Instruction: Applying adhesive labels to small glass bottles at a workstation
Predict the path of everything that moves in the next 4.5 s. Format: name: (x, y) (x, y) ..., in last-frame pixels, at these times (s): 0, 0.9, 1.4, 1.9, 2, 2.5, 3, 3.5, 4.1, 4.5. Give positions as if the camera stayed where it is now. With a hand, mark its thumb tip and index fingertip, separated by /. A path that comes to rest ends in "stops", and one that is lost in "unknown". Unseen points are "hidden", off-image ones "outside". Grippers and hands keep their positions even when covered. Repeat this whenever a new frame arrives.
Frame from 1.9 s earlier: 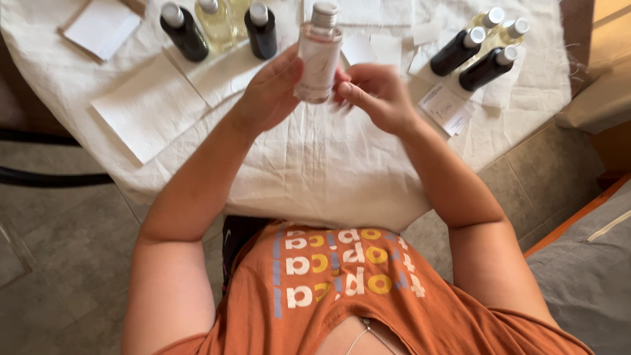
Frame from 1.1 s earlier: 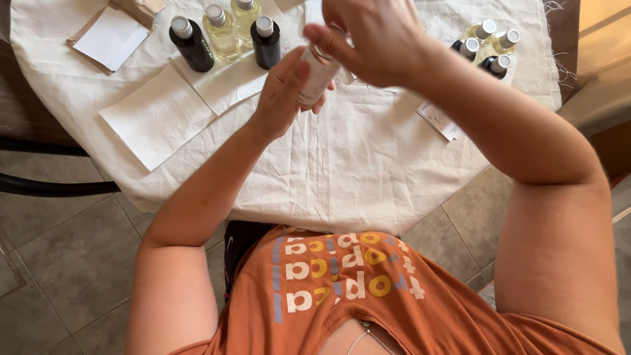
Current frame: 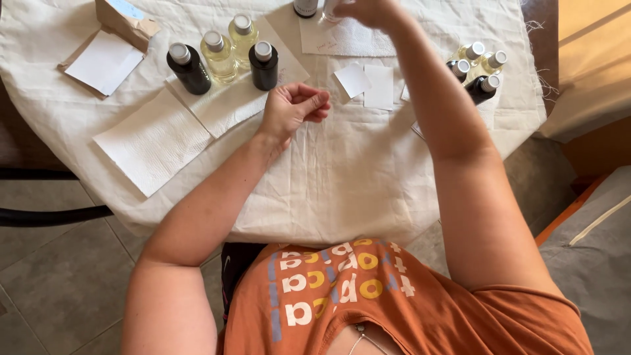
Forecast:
black bottle with silver cap: (456, 71) (456, 71) (456, 71) (456, 71) (456, 71) (456, 71) (456, 71) (361, 127) (336, 147) (344, 135)
stack of printed labels: (417, 130) (417, 130) (417, 130) (417, 130) (417, 130) (428, 143) (434, 144) stops
white label backing paper: (351, 80) (351, 80) (350, 51) (330, 66) stops
white label backing paper: (379, 87) (379, 87) (393, 63) (386, 74) (374, 80) (368, 80) stops
small white paper scrap: (406, 93) (406, 93) (406, 93) (370, 70) (364, 66) (359, 70) (355, 72) (355, 72) (355, 72) hidden
left hand: (326, 94)/(324, 95) (373, 150)/(378, 125) (374, 95)/(364, 94) (365, 90)/(375, 58) (357, 103)/(348, 73) (334, 105)/(349, 92) (331, 120)/(340, 107) (363, 152)/(355, 127) (330, 163)/(323, 154) (349, 148)/(342, 142)
right hand: (332, 11)/outside (446, 139)/(464, 119) (447, 135)/(462, 118) (447, 135)/(458, 121) (448, 135)/(458, 121) (439, 139)/(447, 128) (442, 96)/(464, 61) (349, 148)/(363, 110) (329, 131)/(348, 135) (336, 112)/(358, 117)

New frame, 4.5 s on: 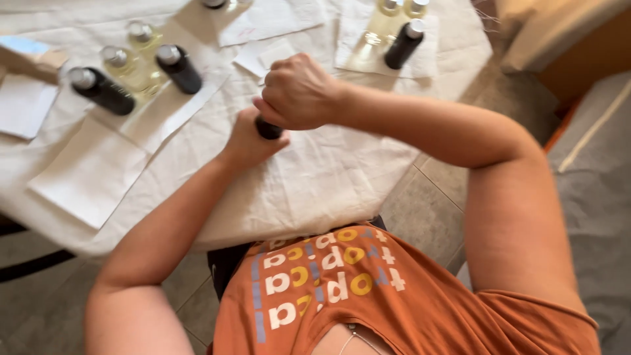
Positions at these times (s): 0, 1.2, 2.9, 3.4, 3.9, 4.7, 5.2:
black bottle with silver cap: (268, 126) (284, 139) stops
black bottle with silver cap: (403, 45) (403, 45) (403, 45) (403, 45) (403, 45) (379, 43) (377, 44)
glass bottle of yellow liquid: (383, 20) (331, 25) (324, 79) stops
glass bottle of yellow liquid: (415, 9) (415, 9) hidden outside (355, 30) stops
left hand: (288, 137)/(278, 133) (282, 90)/(271, 41) (349, 17)/outside (346, 19)/(337, 9) (343, 18)/outside (390, 82)/(393, 47) unknown
right hand: (256, 105)/(282, 104) (329, 46)/(338, 14) outside unknown

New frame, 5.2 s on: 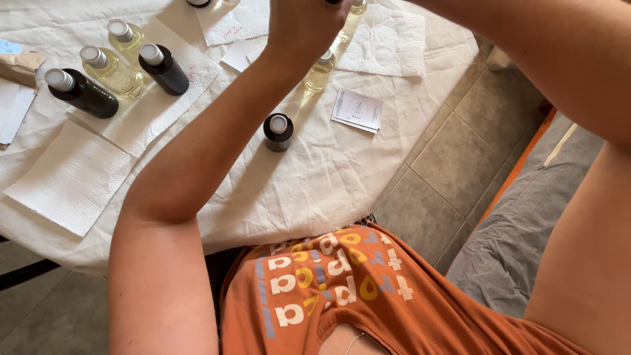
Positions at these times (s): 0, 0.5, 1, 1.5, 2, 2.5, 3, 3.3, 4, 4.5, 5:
black bottle with silver cap: (367, 38) (366, 39) (360, 50) stops
printed white adhesive label: hidden hidden hidden (356, 108) (356, 112) (256, 160) (263, 192) (262, 209) stops

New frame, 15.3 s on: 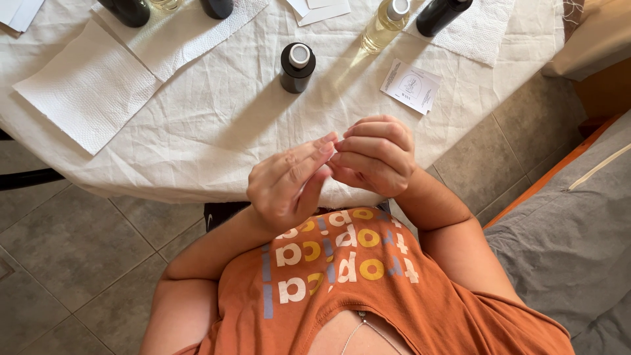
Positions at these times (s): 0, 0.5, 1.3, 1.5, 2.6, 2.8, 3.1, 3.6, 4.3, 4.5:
black bottle with silver cap: (298, 68) (298, 68) (298, 68) (298, 68) (298, 68) (294, 59) (295, 32) (284, 16) stops
printed white adhesive label: (315, 173) (327, 178) (303, 129) (298, 118) (413, 45) (376, 30) (364, 14) (317, 42) (300, 50) (301, 50)
white label backing paper: hidden hidden (377, 139) (364, 131) (355, 126) stops
left hand: (329, 174)/(334, 146) (326, 165)/(331, 152) (263, 121)/(256, 119) (259, 117)/(248, 115) (309, 100)/(267, 30) (311, 83)/(292, 42) (302, 42)/(304, 19) outside/(309, 2) outside/(314, 17) outside/(313, 15)
right hand: (330, 147)/(333, 154) (332, 154)/(339, 160) (396, 149)/(407, 148) (390, 131)/(403, 124) (435, 51)/(438, 50) (400, 44)/(411, 42) (389, 25)/(396, 12) (345, 44)/(352, 44) (325, 50)/(337, 52) (325, 50)/(338, 52)

